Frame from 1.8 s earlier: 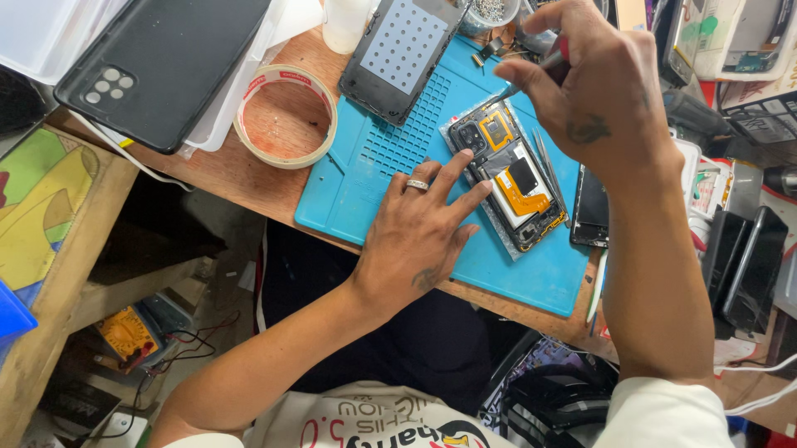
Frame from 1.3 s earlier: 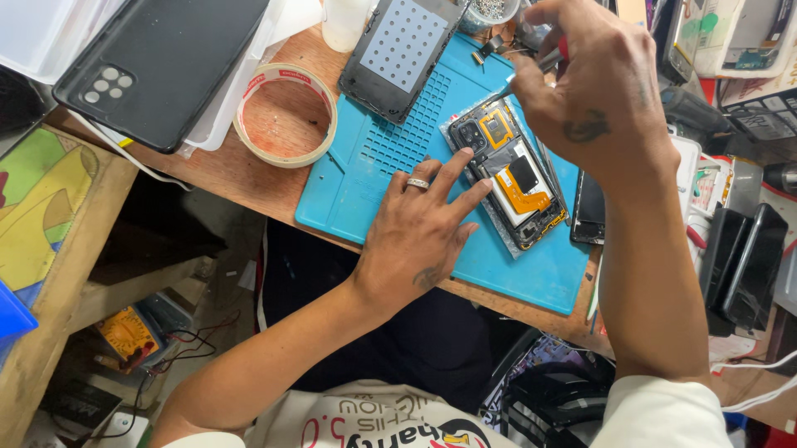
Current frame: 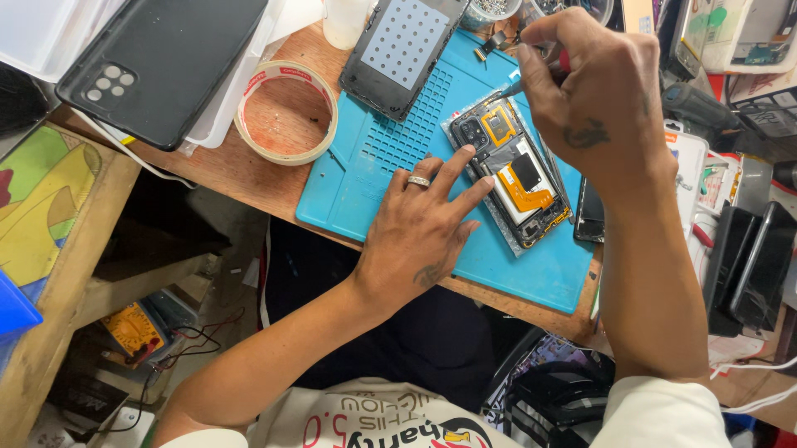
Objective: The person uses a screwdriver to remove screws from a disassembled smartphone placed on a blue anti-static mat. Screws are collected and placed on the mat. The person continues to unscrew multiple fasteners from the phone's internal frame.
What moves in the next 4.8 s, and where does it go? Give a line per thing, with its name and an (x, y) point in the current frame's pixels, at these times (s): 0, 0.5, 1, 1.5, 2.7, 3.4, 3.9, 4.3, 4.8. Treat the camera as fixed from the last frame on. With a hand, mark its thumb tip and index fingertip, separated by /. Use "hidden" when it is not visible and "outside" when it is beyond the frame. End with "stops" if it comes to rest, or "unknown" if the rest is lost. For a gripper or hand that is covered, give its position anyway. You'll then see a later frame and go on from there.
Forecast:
silver precision screwdriver with red cap: (536, 77) (522, 80) (373, 121) (402, 123) (527, 166) (553, 163) (530, 127) (513, 118) (517, 96)
left hand: (471, 228)/(488, 179) (467, 225)/(478, 183) (449, 225)/(453, 204) (450, 220)/(449, 207) (436, 186)/(431, 181) (451, 196)/(444, 165) (468, 227)/(482, 184) stops
right hand: (525, 49)/(531, 35) (496, 85)/(529, 73) (355, 126)/(383, 112) (388, 124)/(420, 117) (511, 169)/(550, 145) (522, 162)/(561, 143) (499, 123)/(532, 116) (483, 121)/(512, 96) (488, 89)/(494, 81)

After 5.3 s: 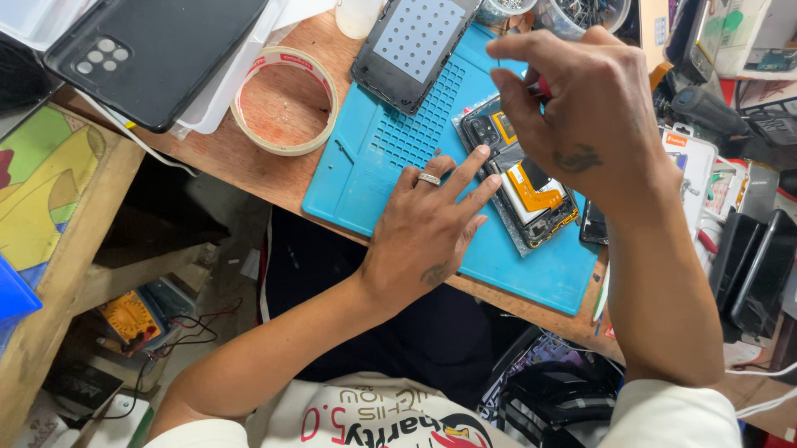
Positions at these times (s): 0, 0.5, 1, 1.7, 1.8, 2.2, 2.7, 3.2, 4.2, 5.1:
silver precision screwdriver with red cap: (529, 87) (521, 88) (624, 80) (642, 81) (647, 92) (687, 143) (596, 176) (417, 174) (386, 183) (494, 220)
left hand: (476, 223)/(494, 179) (478, 222)/(495, 177) (483, 220)/(499, 177) (472, 212)/(484, 193) (471, 215)/(483, 196) (471, 214)/(482, 200) (432, 248)/(448, 229) (341, 241)/(346, 228) (325, 240)/(327, 229) (393, 230)/(369, 201)
right hand: (495, 77)/(495, 53) (491, 102)/(513, 58) (592, 87)/(635, 73) (607, 89)/(646, 54) (618, 103)/(662, 64) (653, 157)/(717, 117) (575, 182)/(614, 167) (405, 181)/(425, 169) (377, 191)/(397, 182) (481, 222)/(520, 215)

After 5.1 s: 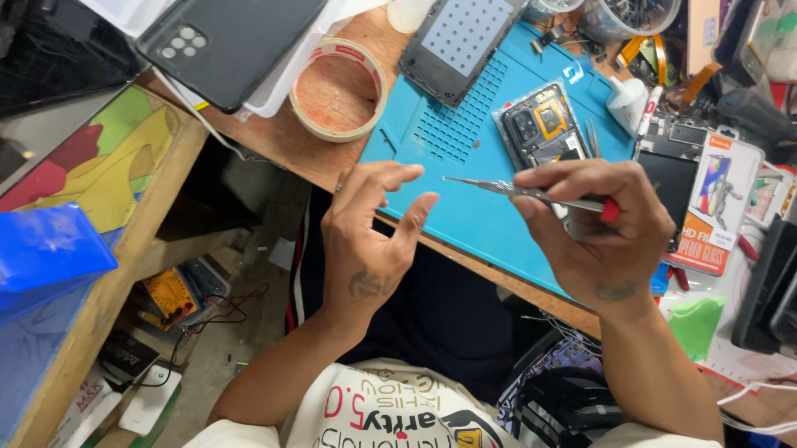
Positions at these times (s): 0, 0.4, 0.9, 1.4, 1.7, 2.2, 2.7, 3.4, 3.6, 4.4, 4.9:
silver precision screwdriver with red cap: (536, 194) (616, 245) (674, 271) (698, 293) (670, 298) (665, 252) (646, 238) (652, 230) (656, 236) (675, 233) (690, 184)
left hand: (435, 200)/(414, 171) (520, 223)/(520, 208) (565, 243)/(578, 237) (583, 265)/(598, 260) (577, 274)/(585, 272) (567, 235)/(593, 199) (559, 238)/(586, 205) (557, 240)/(587, 204) (558, 239)/(585, 205) (568, 244)/(598, 209) (609, 208)/(636, 169)
right hand: (522, 196)/(563, 189) (598, 248)/(648, 244) (656, 266)/(710, 265) (679, 289)/(735, 285) (654, 292)/(701, 287) (642, 246)/(688, 242) (621, 238)/(656, 222) (621, 223)/(640, 201) (623, 226)/(646, 210) (631, 233)/(689, 204) (647, 182)/(705, 145)

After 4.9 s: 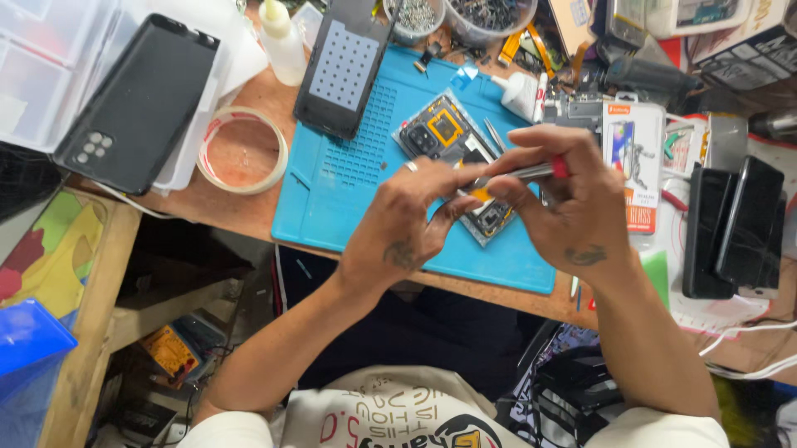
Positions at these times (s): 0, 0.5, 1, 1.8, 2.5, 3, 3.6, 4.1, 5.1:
silver precision screwdriver with red cap: (523, 174) (390, 155) (384, 165) (290, 210) (291, 201) (310, 192) (424, 209) (456, 209) (435, 218)
left hand: (473, 208)/(484, 169) (389, 174)/(383, 160) (382, 174)/(378, 158) (305, 212)/(306, 197) (308, 218)/(297, 199) (319, 211)/(309, 199) (396, 235)/(392, 210) (371, 235)/(388, 213) (345, 230)/(357, 221)
right hand: (490, 180)/(523, 138) outside (417, 13)/outside outside (395, 220)/(374, 212) (400, 226)/(398, 210) (425, 236)/(442, 176) (452, 213)/(483, 180) (435, 224)/(460, 197)

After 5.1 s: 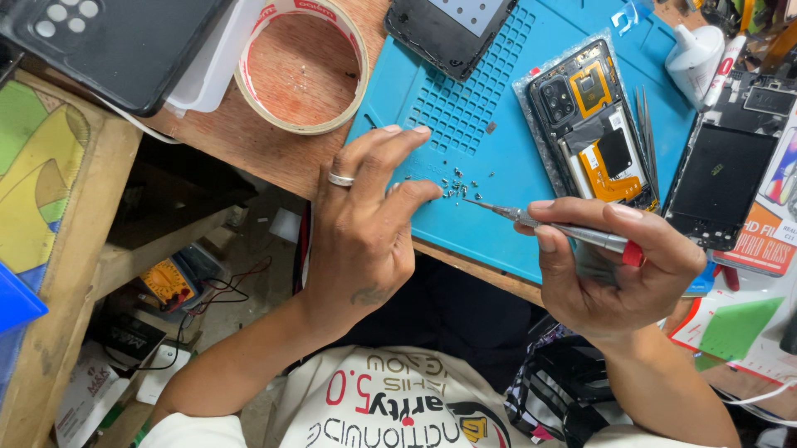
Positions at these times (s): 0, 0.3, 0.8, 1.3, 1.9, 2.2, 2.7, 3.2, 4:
silver precision screwdriver with red cap: (558, 228) (546, 231) (531, 234) (546, 235) (560, 241) (567, 243) (601, 300) (756, 318) (719, 276)
left hand: (407, 203)/(428, 195) (406, 203)/(432, 190) (409, 199)/(431, 187) (442, 220)/(437, 198) (455, 222)/(443, 211) (455, 226)/(447, 217) (481, 269)/(481, 259) (563, 280)/(582, 247) (579, 255)/(608, 216)
right hand: (548, 231)/(621, 213) (537, 231)/(604, 208) (519, 240)/(577, 212) (536, 237)/(610, 218) (551, 245)/(631, 227) (561, 247)/(641, 226) (575, 293)/(674, 286) (725, 307)/outside (677, 269)/(786, 256)

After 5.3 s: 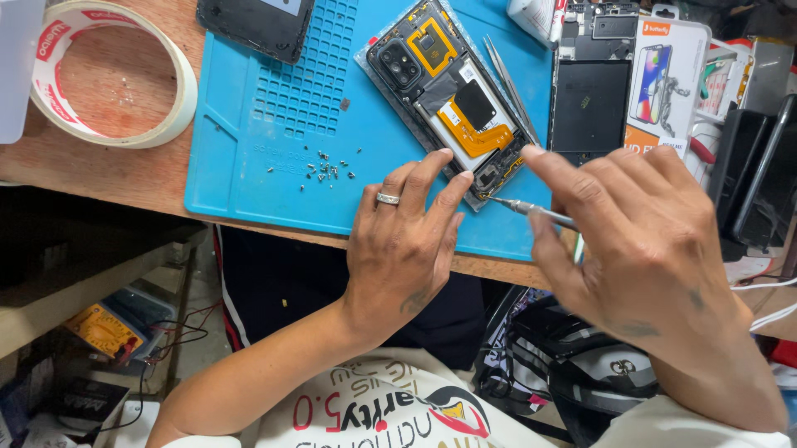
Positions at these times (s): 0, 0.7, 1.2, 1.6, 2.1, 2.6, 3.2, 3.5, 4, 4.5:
silver precision screwdriver with red cap: (548, 215) (530, 211) (521, 208) (539, 209) (426, 221) (391, 208) (369, 218) (370, 219) (417, 253) (465, 264)
left hand: (453, 220)/(465, 174) (452, 220)/(465, 174) (452, 221)/(466, 173) (452, 223)/(464, 176) (303, 256)/(299, 240) (283, 227)/(277, 199) (287, 223)/(276, 219) (284, 222)/(273, 216) (323, 241)/(307, 228) (346, 253)/(337, 249)
right hand: (533, 223)/(538, 161) (523, 205)/(526, 163) (513, 211)/(529, 163) (519, 224)/(548, 183) (414, 220)/(443, 220) (382, 209)/(405, 210) (359, 221)/(376, 216) (362, 222)/(379, 217) (405, 254)/(440, 257) (450, 266)/(499, 253)

